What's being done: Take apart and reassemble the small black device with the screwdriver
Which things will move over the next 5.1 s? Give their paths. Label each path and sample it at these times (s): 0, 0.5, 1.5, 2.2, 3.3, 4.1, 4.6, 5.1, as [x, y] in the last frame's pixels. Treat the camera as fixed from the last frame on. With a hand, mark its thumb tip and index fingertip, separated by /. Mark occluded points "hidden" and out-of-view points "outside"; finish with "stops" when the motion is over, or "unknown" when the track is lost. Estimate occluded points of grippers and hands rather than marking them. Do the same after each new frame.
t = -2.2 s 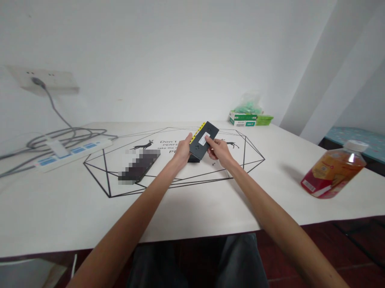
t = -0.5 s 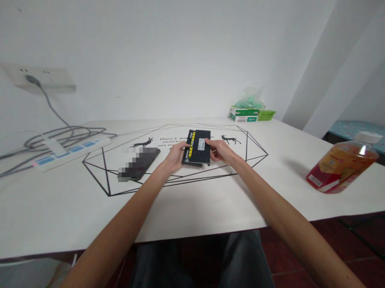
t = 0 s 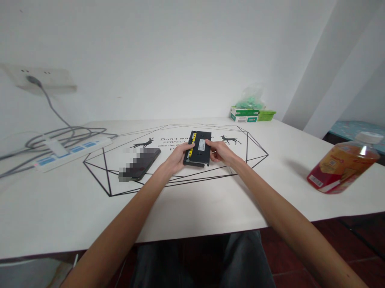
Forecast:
black device body with yellow ports and white label: [200, 148] [199, 148] [199, 149] [199, 149] [196, 148] [188, 166] stops
green and black screwdriver: hidden hidden hidden hidden hidden [224, 153] [230, 136] [227, 137]
left hand: [196, 146]/[201, 144] [197, 144]/[200, 144] [196, 145]/[201, 141] [200, 146]/[199, 141] [203, 153]/[199, 139] [186, 174]/[196, 159] [200, 179]/[203, 161] [202, 178]/[203, 161]
right hand: [205, 140]/[211, 152] [204, 141]/[211, 153] [204, 141]/[210, 153] [202, 143]/[211, 158] [197, 144]/[207, 150] [219, 152]/[227, 151] [236, 128]/[236, 129] [230, 131]/[230, 133]

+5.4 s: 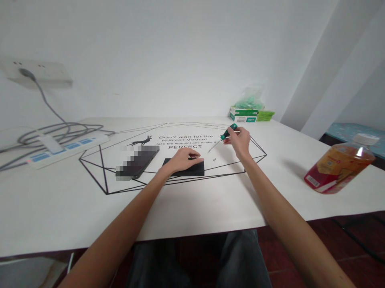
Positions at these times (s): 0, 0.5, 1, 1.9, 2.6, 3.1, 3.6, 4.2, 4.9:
black device body with yellow ports and white label: [185, 168] [185, 168] [185, 168] [185, 168] [185, 157] [185, 158] [185, 158] [185, 161] [184, 165]
green and black screwdriver: [224, 136] [216, 134] [216, 134] [223, 132] [228, 128] [224, 130] [223, 131] [223, 135] [222, 153]
left hand: [203, 160]/[202, 160] [202, 154]/[202, 157] [201, 154]/[201, 156] [199, 159]/[199, 155] [199, 161]/[200, 138] [199, 162]/[201, 139] [200, 162]/[201, 140] [200, 165]/[201, 142] [201, 173]/[202, 153]
right hand: [228, 128]/[230, 131] [222, 124]/[225, 129] [220, 123]/[225, 127] [230, 124]/[235, 126] [239, 119]/[243, 121] [233, 122]/[236, 122] [232, 122]/[235, 123] [227, 123]/[234, 124] [224, 147]/[231, 149]

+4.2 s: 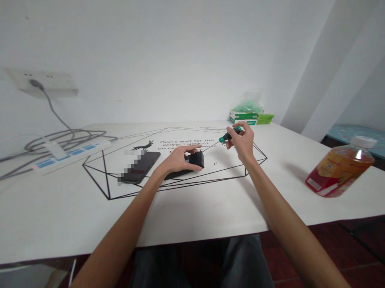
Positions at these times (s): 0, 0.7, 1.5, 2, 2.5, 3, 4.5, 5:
green and black screwdriver: [223, 139] [223, 156] stops
left hand: [201, 169]/[202, 147] [202, 177]/[203, 157] stops
right hand: [227, 128]/[234, 129] [224, 151]/[231, 153] [227, 160]/[231, 152] [225, 148]/[230, 154] [226, 155]/[230, 152] [226, 156]/[228, 152] [227, 147]/[236, 157] [225, 149]/[232, 157]

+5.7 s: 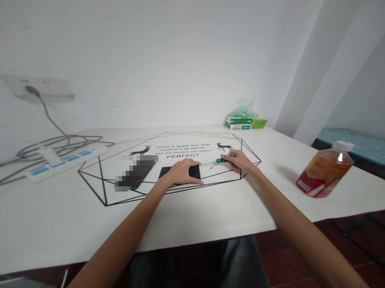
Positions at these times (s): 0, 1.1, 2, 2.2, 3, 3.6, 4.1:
green and black screwdriver: [219, 161] [220, 160] [219, 161] [219, 161] [219, 160] [227, 153] [228, 155]
left hand: [204, 184]/[201, 164] [203, 182]/[200, 161] [203, 182]/[201, 161] [203, 182]/[201, 161] [204, 182]/[201, 161] [207, 181]/[204, 161] [214, 182]/[210, 169]

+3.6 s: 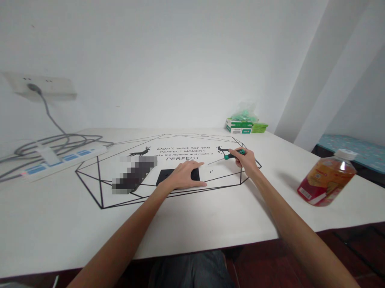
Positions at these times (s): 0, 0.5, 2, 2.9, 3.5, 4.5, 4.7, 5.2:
black device body with yellow ports and white label: [179, 178] [178, 177] [178, 177] [187, 165] [187, 166] [180, 176] stops
green and black screwdriver: [227, 157] [228, 159] [225, 159] [224, 155] [223, 155] [219, 165] [219, 166] [219, 168]
left hand: [206, 185]/[204, 165] [214, 187]/[210, 173] [208, 179]/[205, 163] [200, 171]/[199, 152] [201, 171]/[199, 153] [201, 181]/[198, 164] stops
right hand: [229, 150]/[235, 155] [230, 149]/[235, 156] [228, 148]/[234, 155] [231, 143]/[233, 150] [230, 144]/[232, 151] [224, 155]/[229, 159] [222, 157]/[229, 162] [222, 163]/[227, 164]

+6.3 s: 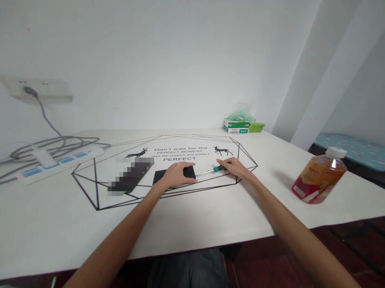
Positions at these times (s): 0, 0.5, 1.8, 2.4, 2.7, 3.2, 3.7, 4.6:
right hand: [217, 161]/[226, 170] [217, 161]/[227, 169] [217, 170]/[224, 171] stops

